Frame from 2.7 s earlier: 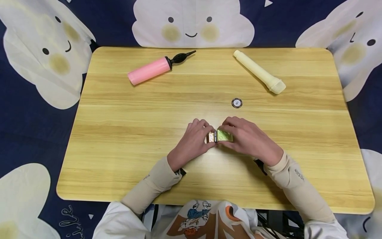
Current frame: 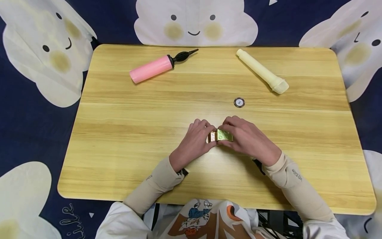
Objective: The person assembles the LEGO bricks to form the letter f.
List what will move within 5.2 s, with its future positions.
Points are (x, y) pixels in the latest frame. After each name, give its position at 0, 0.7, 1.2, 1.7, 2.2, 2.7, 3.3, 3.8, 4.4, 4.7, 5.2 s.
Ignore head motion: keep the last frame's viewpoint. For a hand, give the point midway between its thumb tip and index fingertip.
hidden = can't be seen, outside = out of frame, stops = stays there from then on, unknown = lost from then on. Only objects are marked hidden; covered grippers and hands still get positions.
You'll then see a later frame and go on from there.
multicolored LEGO brick assembly: (218, 136) (219, 135) (219, 134) (219, 133) (219, 134) (219, 134) (221, 130) (223, 126) (227, 123) (231, 122) (236, 118)
left hand: (217, 138) (216, 138) (214, 131) (218, 129) (219, 127) (220, 126) (219, 125) (219, 121) (224, 115) (226, 114) (232, 112)
right hand: (219, 138) (219, 138) (220, 136) (220, 132) (221, 131) (222, 127) (224, 123) (227, 123) (232, 118) (235, 116) (241, 111)

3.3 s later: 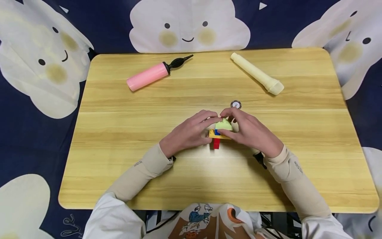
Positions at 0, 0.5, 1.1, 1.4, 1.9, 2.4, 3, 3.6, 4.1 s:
multicolored LEGO brick assembly: (218, 133) (219, 129) (223, 125) (226, 124) (231, 120) (229, 113) (228, 104) (224, 100) (222, 98)
left hand: (216, 128) (215, 124) (219, 118) (221, 117) (227, 114) (225, 107) (224, 99) (221, 95) (219, 93)
right hand: (220, 125) (222, 125) (227, 120) (230, 119) (236, 113) (235, 108) (232, 98) (226, 96) (224, 94)

